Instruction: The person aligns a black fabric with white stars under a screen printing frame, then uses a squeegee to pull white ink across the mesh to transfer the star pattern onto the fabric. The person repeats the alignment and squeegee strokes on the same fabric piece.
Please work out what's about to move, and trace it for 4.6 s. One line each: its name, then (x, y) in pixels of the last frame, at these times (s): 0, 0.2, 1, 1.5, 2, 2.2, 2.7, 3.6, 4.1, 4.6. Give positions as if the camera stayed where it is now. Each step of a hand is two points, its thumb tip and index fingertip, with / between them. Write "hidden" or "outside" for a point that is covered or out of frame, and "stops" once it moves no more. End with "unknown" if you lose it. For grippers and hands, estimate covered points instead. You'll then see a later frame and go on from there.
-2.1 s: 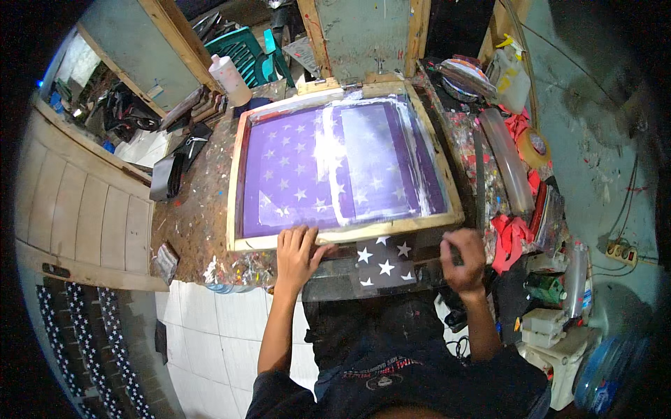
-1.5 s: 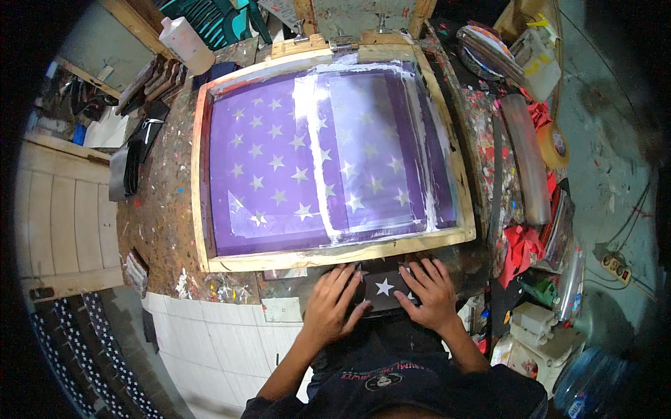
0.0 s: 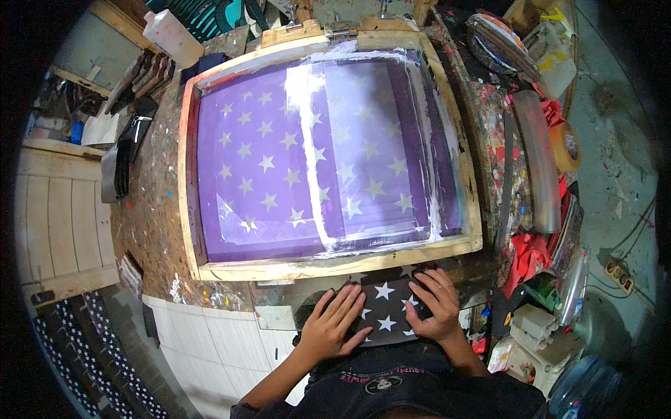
wooden screen printing frame with purple mesh: (323, 157) (323, 157) (323, 157) (323, 157) (323, 157) (323, 157) (316, 145) (307, 79) (320, 154) (320, 155)
black fabric strip with white stars: (387, 304) (386, 306) (387, 311) (386, 310) (385, 313) (387, 314) (389, 301) (379, 257) (387, 298) (390, 298)
left hand: (368, 328)/(362, 294) (365, 327)/(360, 293) (366, 329)/(361, 297) (368, 320)/(356, 287) (367, 325)/(357, 294) (367, 327)/(358, 295) (369, 312)/(357, 275) (367, 308)/(354, 273) (369, 310)/(357, 271) (371, 314)/(358, 279)
right hand: (408, 304)/(412, 283) (406, 304)/(412, 283) (403, 303)/(409, 282) (402, 304)/(409, 283) (401, 311)/(408, 293) (409, 308)/(419, 289) (465, 255)/(474, 225) (527, 172)/(554, 124) (447, 254)/(452, 234) (445, 258)/(450, 239)

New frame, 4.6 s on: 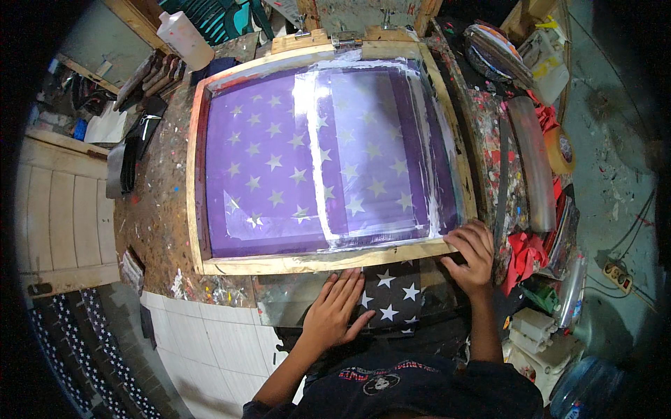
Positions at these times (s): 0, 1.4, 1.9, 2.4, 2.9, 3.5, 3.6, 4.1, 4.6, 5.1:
black fabric strip with white stars: (391, 295) (394, 308) stops
left hand: (372, 312)/(360, 277) (373, 323)/(360, 295) (373, 330)/(360, 302) (373, 326)/(357, 298) stops
right hand: (444, 258)/(449, 238) (433, 273)/(445, 252) (433, 280)/(444, 256) (426, 280)/(443, 257) stops

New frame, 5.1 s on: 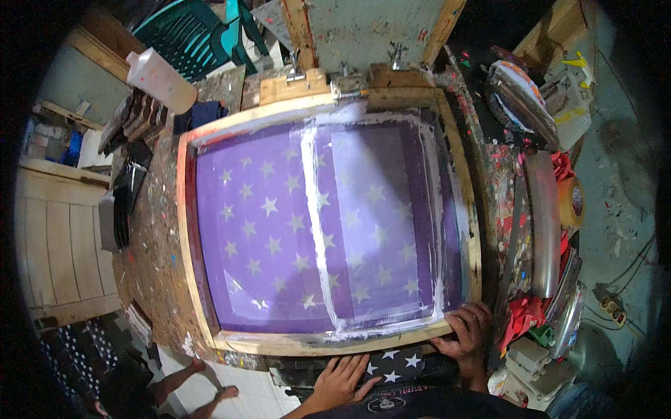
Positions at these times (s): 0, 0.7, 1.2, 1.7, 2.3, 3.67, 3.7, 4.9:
wooden screen printing frame with purple mesh: (327, 222) (327, 225) (326, 226) (326, 226) (327, 224) (329, 223) (329, 223) (336, 286)
black fabric strip with white stars: (396, 367) (398, 366) (397, 365) (396, 365) (396, 362) (397, 367) (397, 367) (390, 330)
left hand: (376, 378)/(365, 354) (378, 380)/(366, 355) (377, 380)/(366, 356) (376, 379)/(365, 355) (378, 376)/(364, 352) (376, 379)/(368, 357) (376, 379)/(368, 357) (381, 364)/(367, 334)
right hand: (427, 338)/(448, 320) (430, 336)/(451, 317) (428, 336)/(449, 317) (428, 337)/(449, 317) (427, 334)/(448, 313) (429, 338)/(451, 317) (429, 338)/(451, 317) (476, 320)/(510, 295)

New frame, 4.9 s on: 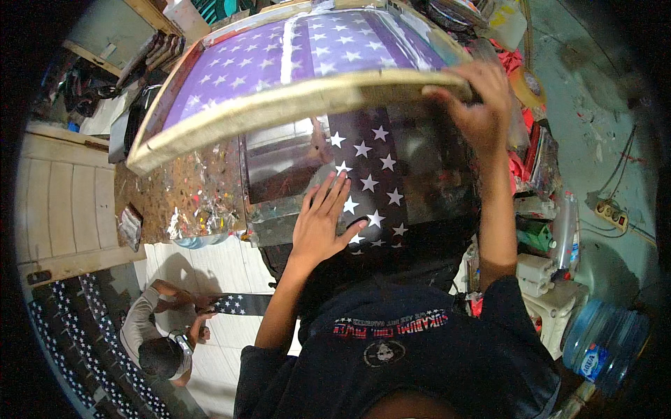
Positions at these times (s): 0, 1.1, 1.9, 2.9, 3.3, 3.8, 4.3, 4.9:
wooden screen printing frame with purple mesh: (306, 61) (310, 93) (308, 94) (311, 110) stops
black fabric strip with white stars: (368, 176) (372, 202) (373, 203) (381, 214) stops
left hand: (364, 223)/(346, 181) (364, 228)/(346, 185) (364, 227)/(346, 185) (367, 249)/(350, 221) (367, 254)/(350, 226) (366, 257)/(348, 229) (363, 254)/(346, 224) (364, 253)/(347, 223)
right hand: (427, 95)/(448, 73) (405, 166)/(418, 145) (406, 170)/(418, 147) (416, 186)/(432, 168) stops

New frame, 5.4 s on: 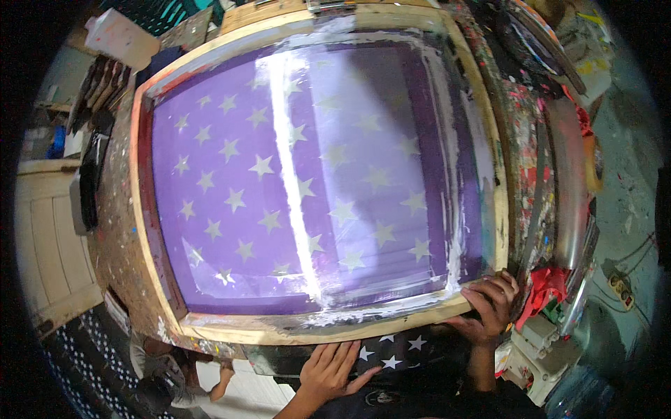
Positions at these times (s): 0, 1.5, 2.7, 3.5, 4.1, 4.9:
wooden screen printing frame with purple mesh: (312, 173) (313, 172) (302, 166) (302, 166) (311, 177) (238, 18)
left hand: (375, 370)/(357, 339) (379, 368)/(363, 338) (341, 185)/(324, 129) (342, 162)/(330, 118) (271, 319)/(244, 301) (221, 387)/(166, 401)
right hand: (441, 322)/(464, 292) (442, 319)/(467, 292) (346, 121)/(343, 72) (361, 112)/(367, 55) (446, 289)/(465, 263) unknown

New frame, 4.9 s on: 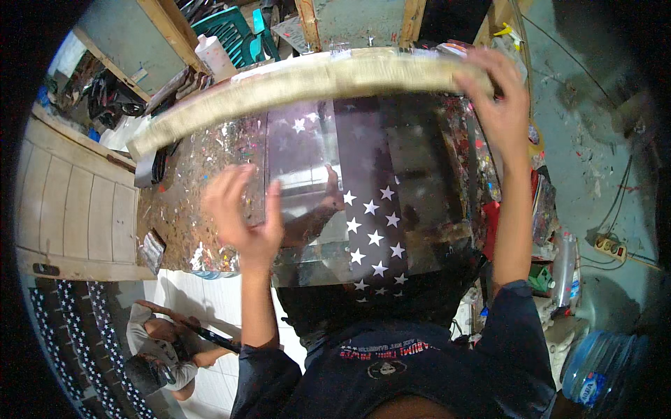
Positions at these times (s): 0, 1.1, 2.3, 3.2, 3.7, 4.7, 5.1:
wooden screen printing frame with purple mesh: (320, 68) (323, 130) (329, 154) stops
black fabric strip with white stars: (371, 209) (371, 209) (375, 253) (377, 256) (377, 256) (374, 245) (374, 245)
left hand: (275, 186)/(250, 168) (294, 224)/(250, 182) (349, 266)/(342, 242) (355, 273)/(348, 243) (355, 275)/(348, 243) (329, 160)/(323, 145) (344, 153)/(335, 134)
right hand: (456, 80)/(467, 60) (442, 182)/(453, 161) (404, 240)/(411, 226) (401, 246)/(406, 234) (400, 247)/(406, 235) (387, 147)/(388, 136) (358, 125)/(361, 103)

